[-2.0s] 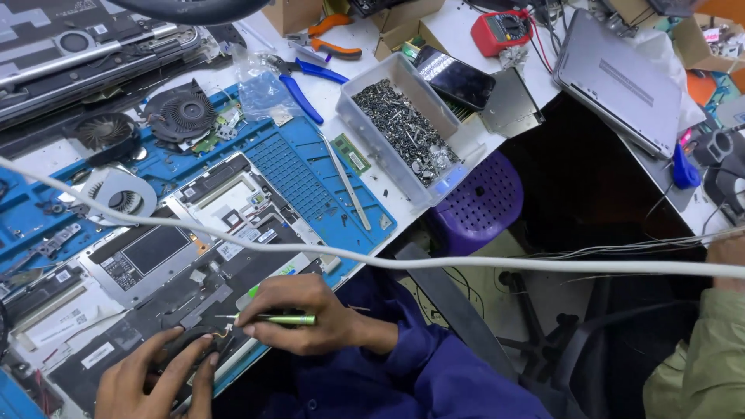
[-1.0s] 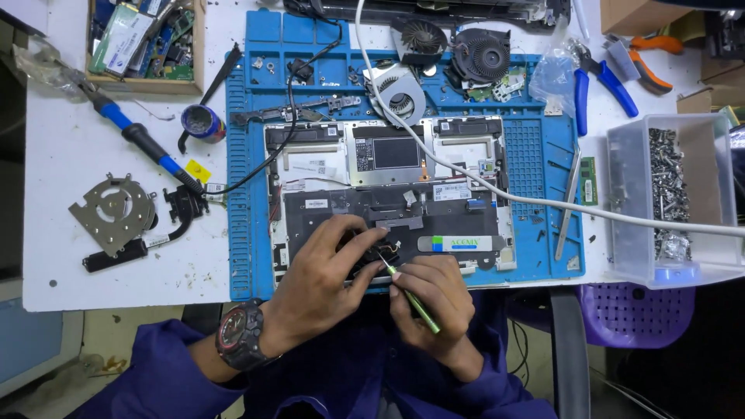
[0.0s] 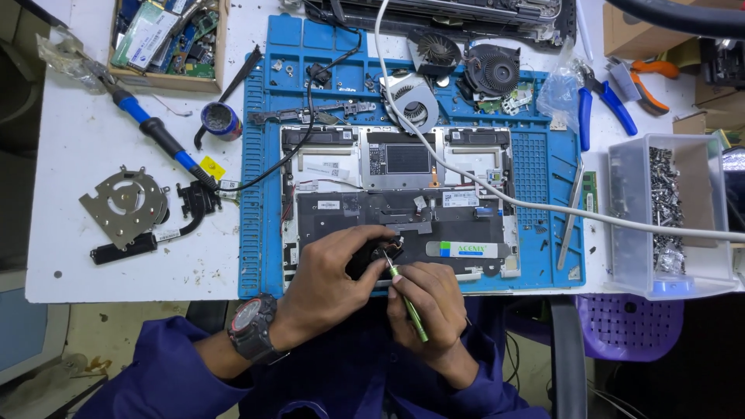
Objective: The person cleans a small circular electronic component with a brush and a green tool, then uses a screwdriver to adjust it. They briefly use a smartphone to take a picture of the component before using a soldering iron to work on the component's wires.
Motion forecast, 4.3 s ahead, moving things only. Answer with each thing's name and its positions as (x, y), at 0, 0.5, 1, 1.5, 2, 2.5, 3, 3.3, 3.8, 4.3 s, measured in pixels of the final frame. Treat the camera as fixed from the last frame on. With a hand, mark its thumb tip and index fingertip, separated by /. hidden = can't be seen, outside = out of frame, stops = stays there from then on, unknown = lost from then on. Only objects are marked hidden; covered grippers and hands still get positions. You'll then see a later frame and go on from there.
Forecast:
green precision screwdriver: (407, 303) (405, 303) (405, 301) (389, 277) (410, 300) (415, 262) (410, 258) (409, 254) (437, 264) (416, 259)
right hand: (394, 287)/(396, 280) (392, 283)/(393, 279) (391, 283)/(390, 280) (387, 287)/(385, 283) (398, 286)/(401, 278) (398, 250)/(385, 245) (389, 246)/(383, 247) (395, 247)/(389, 249) (411, 257)/(406, 258) (389, 252)/(398, 249)

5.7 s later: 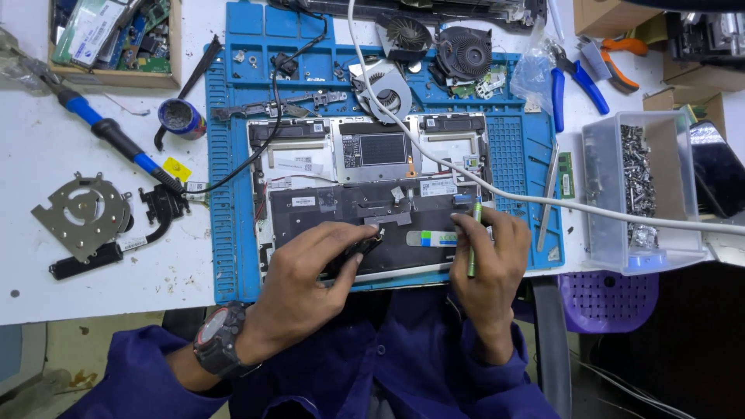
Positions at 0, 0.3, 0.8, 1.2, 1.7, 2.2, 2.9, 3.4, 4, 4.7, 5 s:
green precision screwdriver: (475, 233) (483, 231) (486, 233) (492, 265) (414, 267) (395, 256) (386, 243) (393, 247) stops
left hand: (358, 259)/(374, 229) (360, 262)/(367, 203) (365, 257)/(373, 225) (368, 259)/(370, 223) (368, 261)/(366, 226) (366, 259)/(364, 227) (359, 257)/(360, 227) (362, 259)/(361, 236) stops
right hand: (465, 226)/(456, 216) (474, 225)/(467, 215) (483, 229)/(469, 214) (478, 248)/(474, 226) (394, 260)/(395, 256) (392, 261)/(390, 257) (366, 239)/(379, 235) (369, 243)/(382, 245) (397, 250)/(394, 241) stops

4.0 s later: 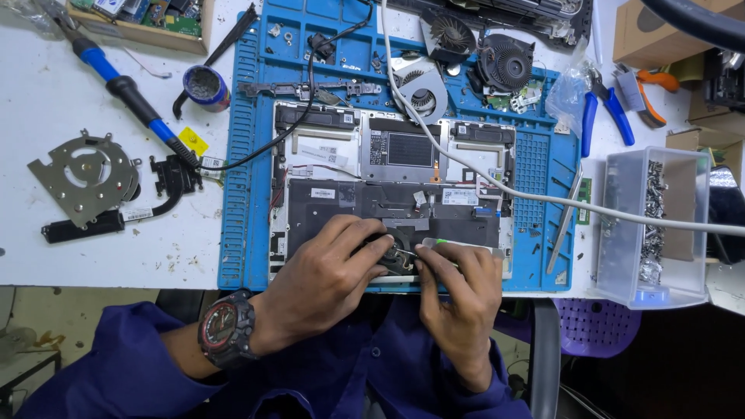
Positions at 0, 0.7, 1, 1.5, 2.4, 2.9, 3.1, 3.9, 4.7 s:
left hand: (382, 264)/(390, 237) (379, 262)/(390, 240) (376, 260)/(386, 238) (380, 262)/(389, 234) (380, 266)/(394, 222) stops
right hand: (418, 257)/(416, 248) (412, 256)/(413, 250) (413, 257)/(412, 251) (412, 257)/(412, 254) (416, 258)/(416, 264) (416, 258)/(414, 264) (420, 258)/(412, 266) (422, 258)/(422, 258) (413, 254)/(409, 251)

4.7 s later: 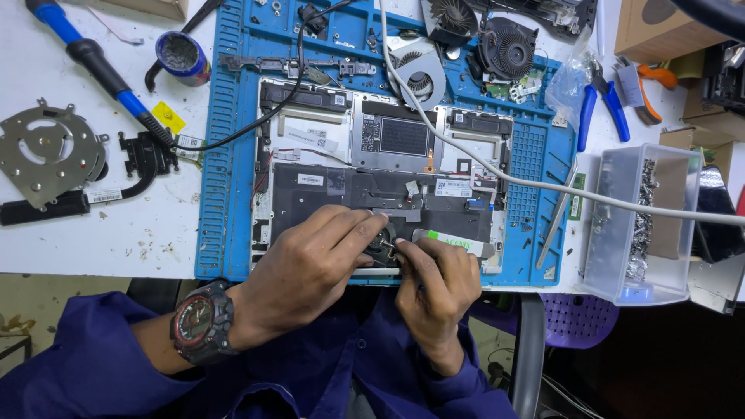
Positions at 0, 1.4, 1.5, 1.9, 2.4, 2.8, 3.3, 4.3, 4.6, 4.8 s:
green precision screwdriver: (398, 248) (482, 239) stops
small round black fan with wires: (377, 241) (372, 241) (374, 242) (372, 240) (367, 240) (365, 238) (367, 238) (365, 250) stops
curved metal tweezers: (558, 219) (560, 205) (562, 203) (559, 241) (482, 292) (453, 283) (446, 285) outside outside outside
left hand: (369, 254)/(384, 216) (364, 263)/(380, 216) (367, 263)/(383, 216) (363, 258)/(380, 214) (359, 255)/(378, 213) (360, 251)/(378, 211) (360, 253)/(378, 212) (362, 274)/(369, 233) stops
right hand: (403, 246)/(399, 244) (557, 222)/(571, 228) (551, 217)/(571, 214) (554, 245)/(553, 234) (481, 294)/(463, 283) (436, 277)/(426, 265) (426, 281)/(416, 267) outside outside outside

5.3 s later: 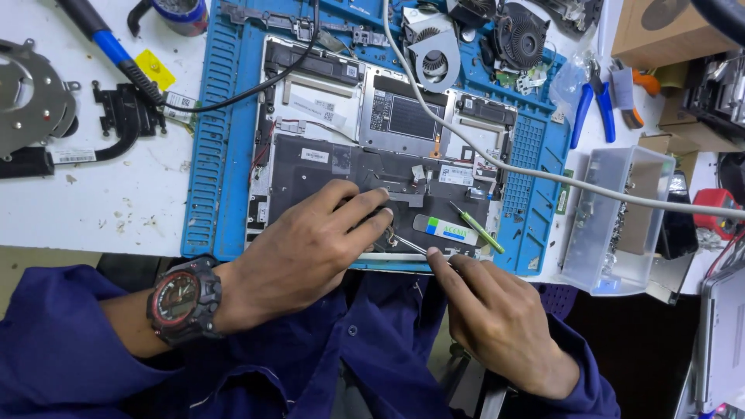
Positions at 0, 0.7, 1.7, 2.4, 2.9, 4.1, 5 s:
curved metal tweezers: (440, 258) (432, 251) (428, 253) (416, 251) (426, 248) (424, 240) (430, 244)
left hand: (349, 234)/(389, 211) (349, 233)/(385, 206) (349, 231)/(390, 207) (366, 238)/(389, 209) (348, 227)/(389, 207) (345, 228)/(390, 208) (370, 244)/(395, 210)
right hand: (458, 278)/(431, 252) (447, 272)/(419, 242) (453, 276)/(416, 243) (443, 281)/(417, 246) (439, 271)/(428, 243) (440, 259)/(423, 237) (447, 266)/(430, 239)

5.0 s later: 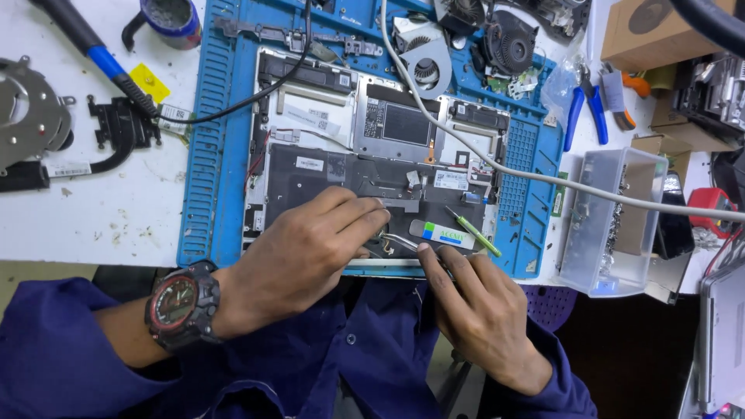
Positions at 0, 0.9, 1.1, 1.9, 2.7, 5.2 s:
curved metal tweezers: (423, 250) (416, 245) (415, 244) (418, 255) (408, 256) hidden
left hand: (363, 251)/(387, 216) (359, 240)/(384, 217) (363, 250)/(385, 216) (362, 243)/(388, 213) (364, 242)/(394, 206) (366, 226)/(382, 217)
right hand: (440, 272)/(423, 245) (436, 270)/(415, 241) (441, 268)/(416, 240) (434, 275)/(417, 247) (420, 276)/(410, 252) unknown

